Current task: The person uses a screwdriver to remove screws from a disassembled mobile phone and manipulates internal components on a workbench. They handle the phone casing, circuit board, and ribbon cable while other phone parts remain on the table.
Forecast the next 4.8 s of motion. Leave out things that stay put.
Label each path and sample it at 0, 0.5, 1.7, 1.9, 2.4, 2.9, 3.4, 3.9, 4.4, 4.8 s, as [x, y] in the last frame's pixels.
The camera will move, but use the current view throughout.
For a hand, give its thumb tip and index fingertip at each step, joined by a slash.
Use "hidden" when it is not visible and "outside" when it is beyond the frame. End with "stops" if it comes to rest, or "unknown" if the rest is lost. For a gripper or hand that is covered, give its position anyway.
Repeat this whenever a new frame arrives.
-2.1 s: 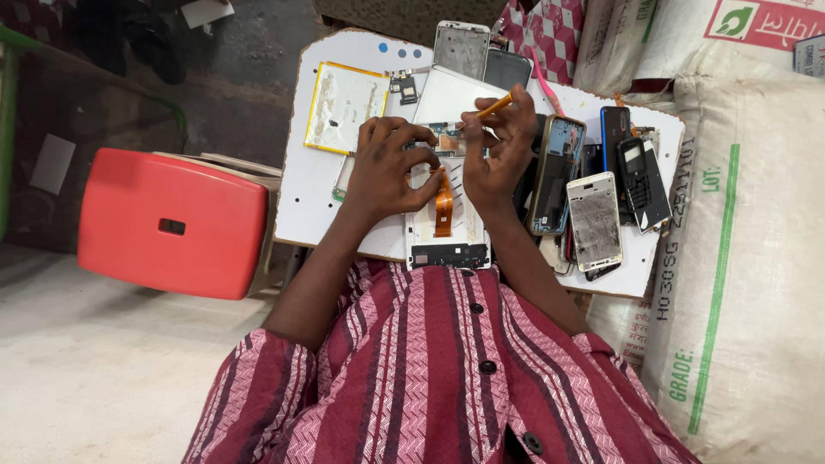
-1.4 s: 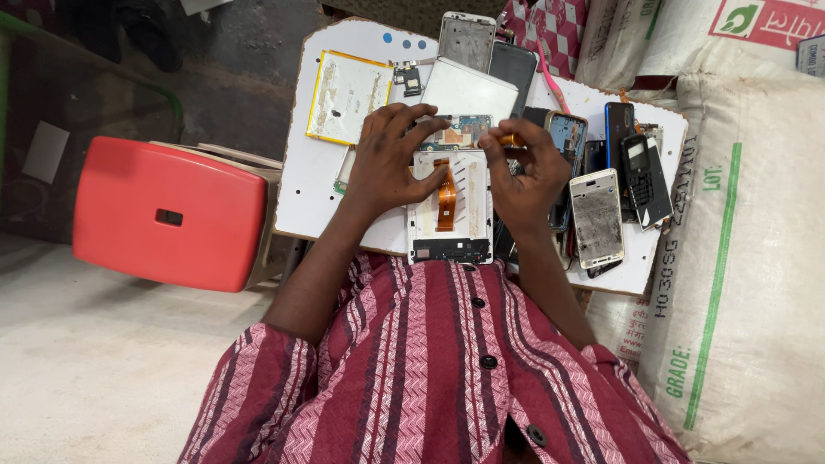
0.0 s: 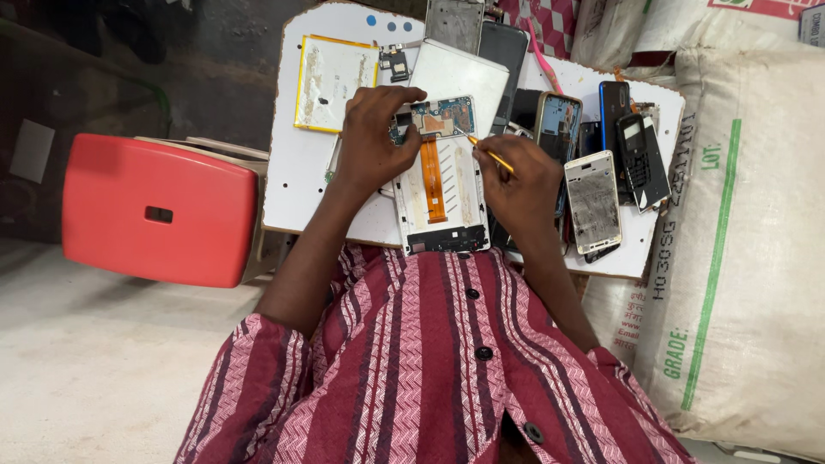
orange precision screwdriver: [495, 157] [496, 116] [488, 73] [488, 71] [472, 86] [476, 81] [504, 94] [481, 89] [483, 91] [486, 97]
left hand: [411, 127]/[420, 96] [415, 122]/[423, 103] [418, 124]/[428, 106] [416, 124]/[428, 108] [423, 128]/[433, 106] [421, 129]/[432, 110] [419, 129]/[432, 107] [422, 134]/[434, 114] stops
right hand: [479, 153]/[483, 146] [494, 116]/[486, 108] [488, 70]/[480, 65] [494, 70]/[483, 65] [488, 82]/[471, 73] [481, 74]/[465, 66] [483, 104]/[489, 92] [469, 100]/[484, 91] [472, 103]/[489, 98] [473, 102]/[482, 99]

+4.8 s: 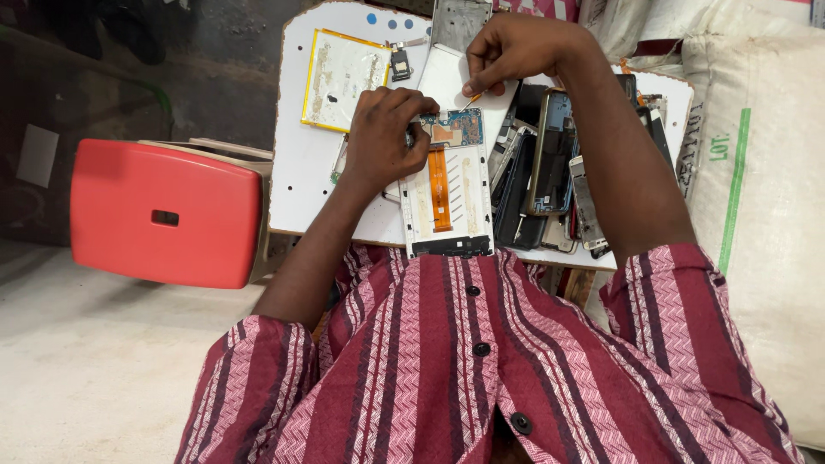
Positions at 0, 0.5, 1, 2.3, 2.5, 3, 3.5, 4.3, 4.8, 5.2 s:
orange precision screwdriver: [483, 90] [486, 90] [479, 92] [475, 93] [476, 91] [478, 83] [479, 80] [467, 89] [456, 89] [456, 92]
left hand: [416, 130]/[430, 112] [413, 129]/[428, 112] [409, 132]/[427, 115] [412, 130]/[429, 115] [412, 129]/[430, 113] [413, 128]/[427, 113] [417, 128]/[428, 112] [434, 129]/[431, 106] stops
right hand: [470, 96]/[480, 92] [461, 57]/[474, 54] [445, 52]/[460, 51] [438, 54]/[464, 55] [439, 51]/[464, 56] [438, 42]/[469, 43] [466, 83]/[483, 62] [462, 82]/[478, 65] [452, 83]/[469, 70] [450, 88]/[468, 73]

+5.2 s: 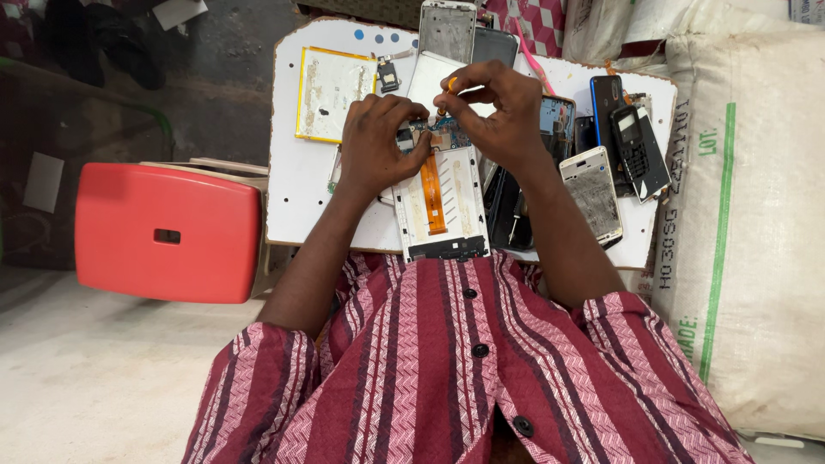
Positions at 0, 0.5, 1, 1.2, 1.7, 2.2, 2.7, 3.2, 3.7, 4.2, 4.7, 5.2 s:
orange precision screwdriver: [445, 101] [438, 86] [447, 84] [448, 85] [449, 86] [451, 85] [454, 85] [452, 86] [451, 70] [454, 68] [451, 69] [440, 80]
right hand: [439, 97]/[456, 83] [434, 106]/[449, 59] [438, 100]/[461, 52] [438, 102]/[461, 51] [438, 101]/[463, 53] [440, 101]/[464, 52] [440, 100]/[469, 52] [438, 101]/[465, 54] [433, 92]/[465, 23] [435, 89]/[466, 29] [434, 91]/[464, 21] [423, 97]/[448, 25]

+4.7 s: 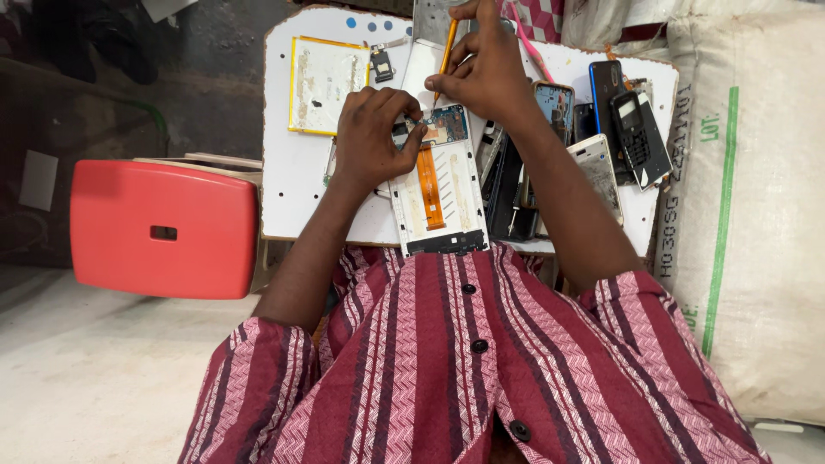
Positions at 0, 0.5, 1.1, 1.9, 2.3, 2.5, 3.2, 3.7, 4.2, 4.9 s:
orange precision screwdriver: [446, 55] [434, 68] [449, 63] [450, 70] [450, 73] [451, 76] [437, 91] stops
right hand: [428, 79]/[459, 5] [417, 85]/[442, 9] [430, 84]/[461, 21] [428, 93]/[466, 35] [428, 90]/[466, 40] [430, 91]/[466, 41] [435, 90]/[448, 72] [424, 99]/[437, 66] [425, 101]/[436, 73] [430, 106]/[444, 80]

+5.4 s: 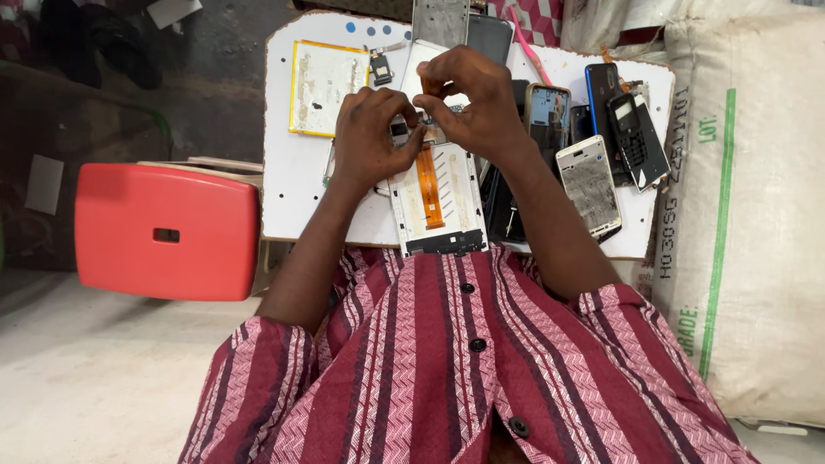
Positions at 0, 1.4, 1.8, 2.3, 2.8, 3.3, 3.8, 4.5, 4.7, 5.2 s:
orange precision screwdriver: [425, 88] [431, 92] [426, 87] [433, 85] [435, 91] [433, 97] [440, 83] [428, 95] [451, 84] [439, 88]
right hand: [417, 98]/[424, 72] [431, 104]/[440, 76] [417, 100]/[426, 66] [423, 95]/[437, 62] [425, 99]/[437, 72] [431, 109]/[432, 85] [428, 102]/[443, 57] [434, 108]/[430, 74] [443, 103]/[466, 54] [430, 102]/[445, 66]

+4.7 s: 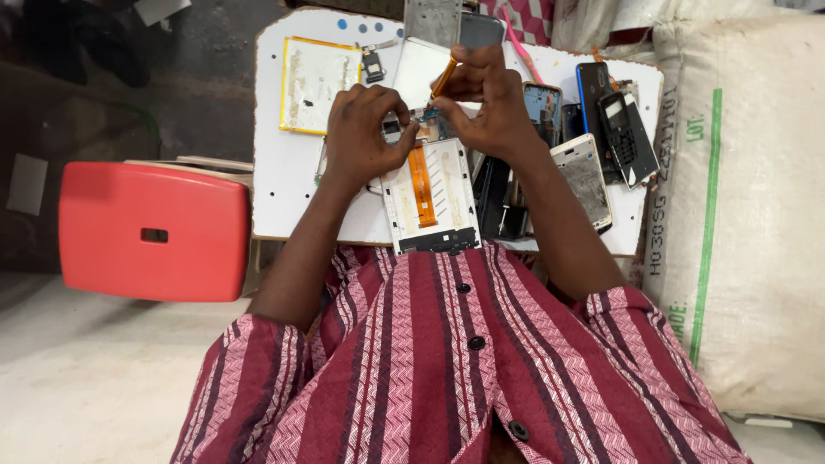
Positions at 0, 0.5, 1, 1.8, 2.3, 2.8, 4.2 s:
orange precision screwdriver: [442, 81] [430, 85] [426, 85] [423, 89] [423, 90] [424, 95] [501, 101]
left hand: [414, 126]/[400, 123] [413, 126]/[398, 123] [413, 128]/[399, 123] [414, 127]/[399, 123] [414, 126]/[400, 122] [415, 128]/[401, 122] [477, 136]/[465, 125]
right hand: [435, 100]/[456, 50] [421, 100]/[435, 63] [422, 100]/[429, 64] [415, 103]/[420, 67] [422, 101]/[427, 74] [427, 105]/[424, 78] [493, 111]/[507, 75]

